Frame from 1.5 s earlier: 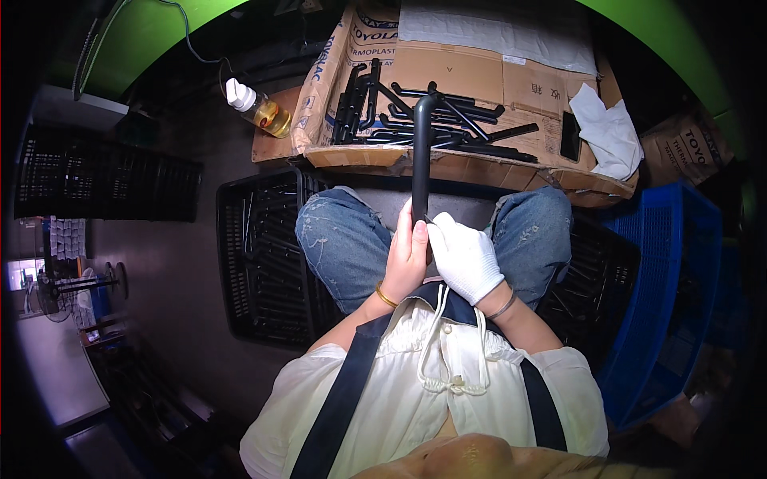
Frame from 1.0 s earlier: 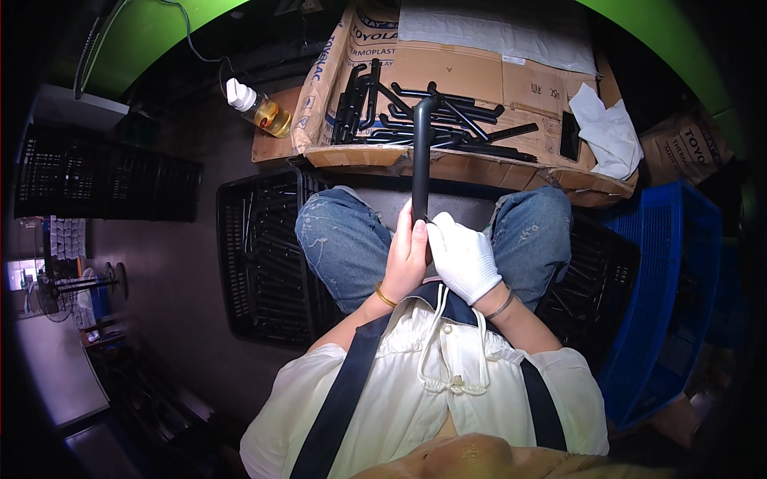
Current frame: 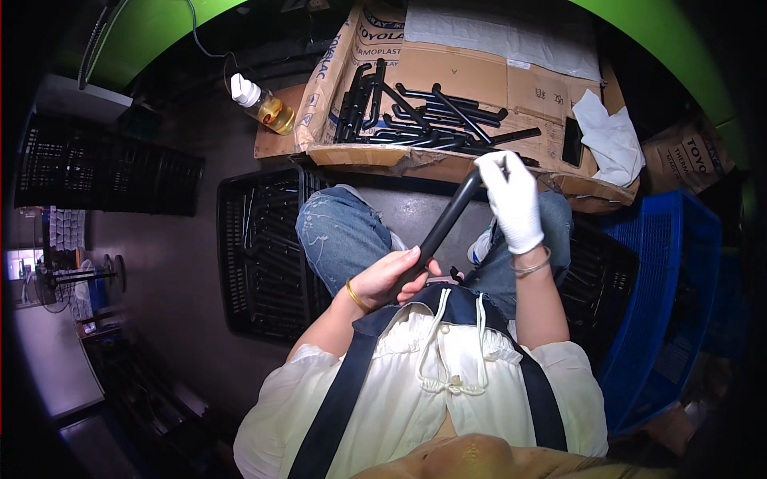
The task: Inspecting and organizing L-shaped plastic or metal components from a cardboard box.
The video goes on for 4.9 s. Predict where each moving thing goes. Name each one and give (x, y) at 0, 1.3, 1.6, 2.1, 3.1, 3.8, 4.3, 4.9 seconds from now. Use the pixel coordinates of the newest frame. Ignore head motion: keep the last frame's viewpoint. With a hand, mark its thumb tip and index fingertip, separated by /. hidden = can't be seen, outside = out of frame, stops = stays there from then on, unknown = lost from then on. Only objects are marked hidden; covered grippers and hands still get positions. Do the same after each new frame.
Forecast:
black L-shaped plastic handle: (443, 228) (412, 248) (400, 226) (394, 227) (418, 251) (407, 230) (397, 221) (316, 203)
small trimming knife: (505, 166) hidden (441, 205) (410, 231) hidden (452, 205) hidden hidden
left hand: (419, 254)/(438, 267) (423, 247)/(425, 241) (398, 201)/(409, 208) (401, 231)/(396, 230) (387, 206)/(415, 198) (373, 168)/(405, 181) (352, 154)/(393, 159) (278, 169)/(302, 167)
right hand: (481, 166)/(481, 159) (460, 218)/(463, 219) (439, 216)/(435, 205) (413, 243)/(411, 238) (400, 200)/(400, 210) (438, 207)/(443, 217) (407, 268)/(423, 263) (446, 237)/(445, 235)

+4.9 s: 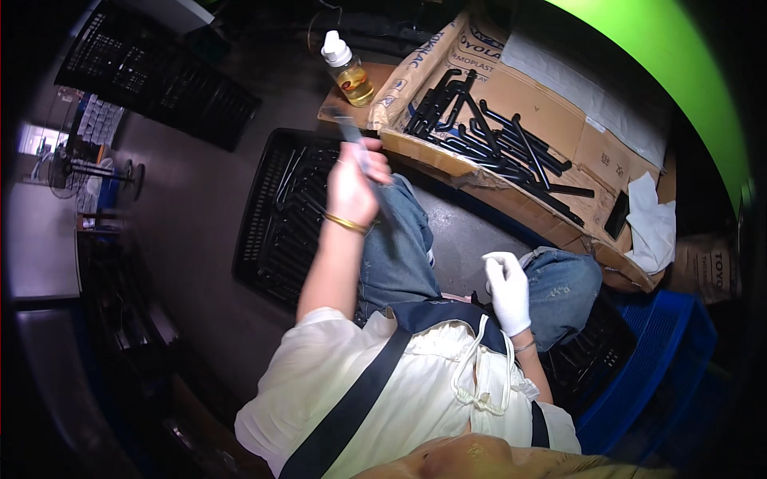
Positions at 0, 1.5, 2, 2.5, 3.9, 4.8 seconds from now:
black L-shaped plastic handle: (481, 121) (517, 101) (544, 245) (560, 247) (538, 234) (536, 241)
small trimming knife: hidden hidden (603, 209) (614, 212) (501, 263) (499, 263)
left hand: (347, 139)/(372, 146) (508, 115)/(505, 102) (499, 268)/(512, 272) (515, 270)/(527, 257) (489, 228)/(514, 233) (487, 223)/(515, 240)
right hand: (488, 262)/(486, 260) (582, 254)/(577, 245) (577, 199)/(579, 210) (606, 196)/(605, 202) (504, 274)/(507, 274) (503, 276)/(503, 276)

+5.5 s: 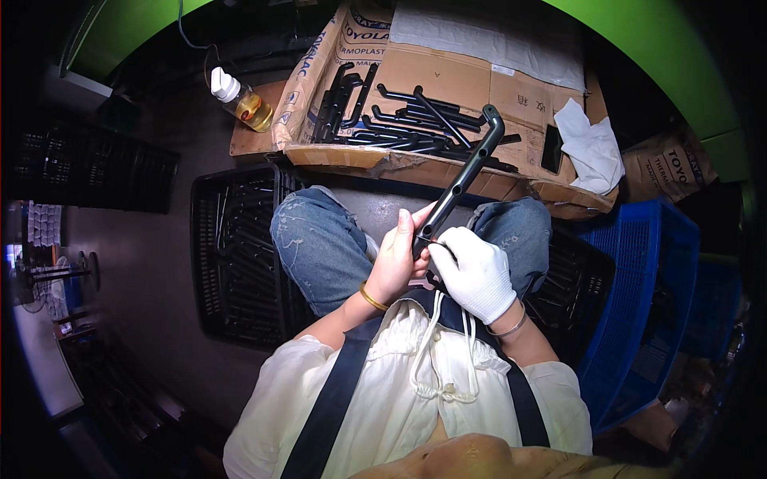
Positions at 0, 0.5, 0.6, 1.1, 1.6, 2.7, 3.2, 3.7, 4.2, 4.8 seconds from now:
black L-shaped plastic handle: (451, 198) (459, 193) (443, 195) (438, 180) (453, 190) (450, 208) (448, 212) (448, 213) (450, 213) (439, 209)
small trimming knife: (439, 244) (435, 241) (431, 239) (411, 227) (425, 234) (428, 243) (426, 249) (424, 249) (425, 250) (445, 236)
left hand: (402, 208)/(436, 206) (407, 211)/(435, 210) (392, 209)/(422, 209) (385, 195)/(411, 199) (396, 203)/(429, 205) (397, 210)/(434, 213) (398, 209)/(434, 216) (400, 210)/(434, 217) (401, 212)/(435, 216) (393, 210)/(432, 208)
right hand: (435, 248)/(441, 246) (434, 253)/(440, 251) (427, 252)/(431, 247) (417, 246)/(427, 242) (428, 257)/(432, 251) (432, 256)/(439, 256) (431, 259)/(439, 260) (430, 257)/(440, 259) (431, 258)/(439, 259) (429, 244)/(437, 241)

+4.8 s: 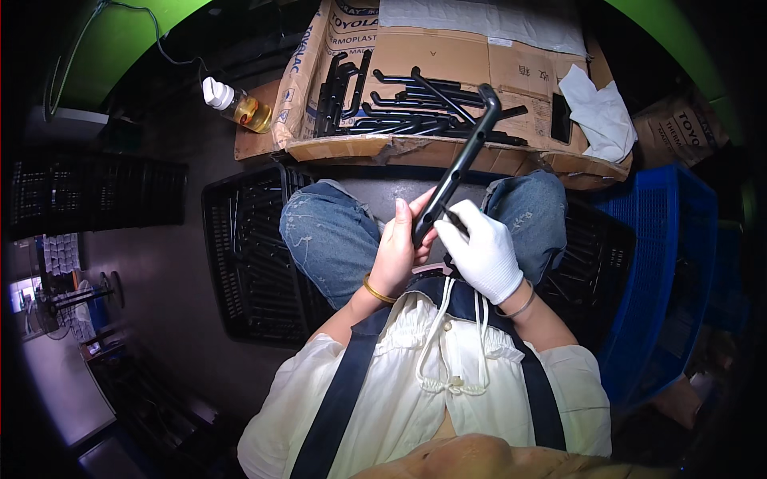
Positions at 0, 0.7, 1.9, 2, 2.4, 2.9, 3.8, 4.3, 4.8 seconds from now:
black L-shaped plastic handle: (445, 192) (450, 174) (424, 170) (426, 170) (425, 170) (421, 174) (396, 217) (401, 213) (405, 217)
small trimming knife: (453, 219) (468, 178) (432, 218) (433, 218) (430, 217) (428, 219) (433, 190) (422, 214) (417, 221)
left hand: (397, 197)/(438, 191) (443, 228)/(446, 205) (422, 220)/(414, 183) (423, 221)/(413, 181) (419, 220)/(409, 181) (418, 221)/(410, 187) (400, 218)/(405, 193) (405, 214)/(413, 207) (409, 219)/(417, 216)
right hand: (438, 230)/(446, 225) (442, 187)/(431, 179) (437, 229)/(444, 230) (439, 229)/(446, 230) (432, 236)/(436, 235) (431, 233)/(436, 234) (435, 205)/(434, 197) (432, 224)/(432, 218) (430, 231)/(430, 226)

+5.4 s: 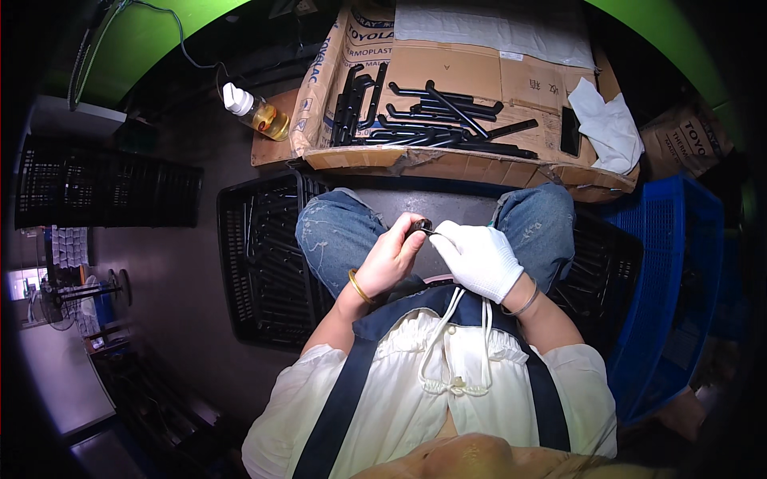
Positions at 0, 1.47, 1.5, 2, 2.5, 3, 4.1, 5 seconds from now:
black L-shaped plastic handle: (419, 229) (403, 229) (404, 229) (402, 233) (386, 244) (416, 219) hidden hidden
small trimming knife: (431, 232) (405, 245) (406, 245) (434, 223) hidden hidden (571, 199) (523, 167)
left hand: (423, 233)/(423, 229) (398, 249)/(401, 235) (399, 249)/(401, 236) (385, 246)/(398, 238) (330, 183)/(352, 188) (406, 205)/(430, 207) (416, 139)/(414, 140) (405, 107)/(419, 110)
right hand: (439, 240)/(444, 238) (415, 259)/(413, 251) (415, 259)/(414, 251) (422, 232)/(423, 223) (417, 282)/(426, 270) (433, 260)/(436, 264) (568, 206)/(557, 197) (524, 190)/(515, 183)

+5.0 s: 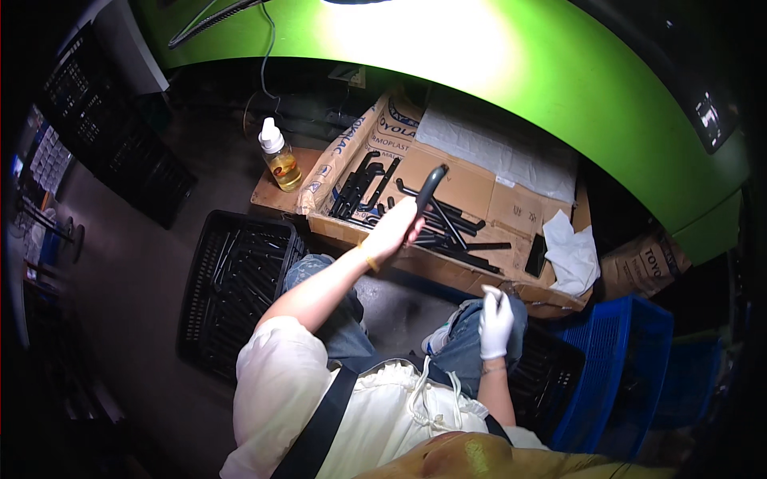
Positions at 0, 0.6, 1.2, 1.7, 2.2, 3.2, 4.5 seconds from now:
black L-shaped plastic handle: (419, 206) (425, 288) (410, 270) (408, 268) (409, 269) (411, 270) (418, 282)
small trimming knife: (495, 276) (466, 250) (413, 301) (412, 306) (407, 306) (425, 281) (394, 312)
left hand: (418, 206)/(426, 211) (413, 323)/(420, 295) (401, 298)/(404, 273) (400, 304)/(401, 273) (400, 305)/(400, 271) (384, 287)/(401, 308) (387, 282)/(412, 297)
right hand: (490, 295)/(484, 289) (449, 242)/(449, 252) (419, 310)/(418, 314) (413, 313)/(416, 317) (408, 318)/(413, 317) (404, 281)/(411, 285) (400, 320)/(399, 320)

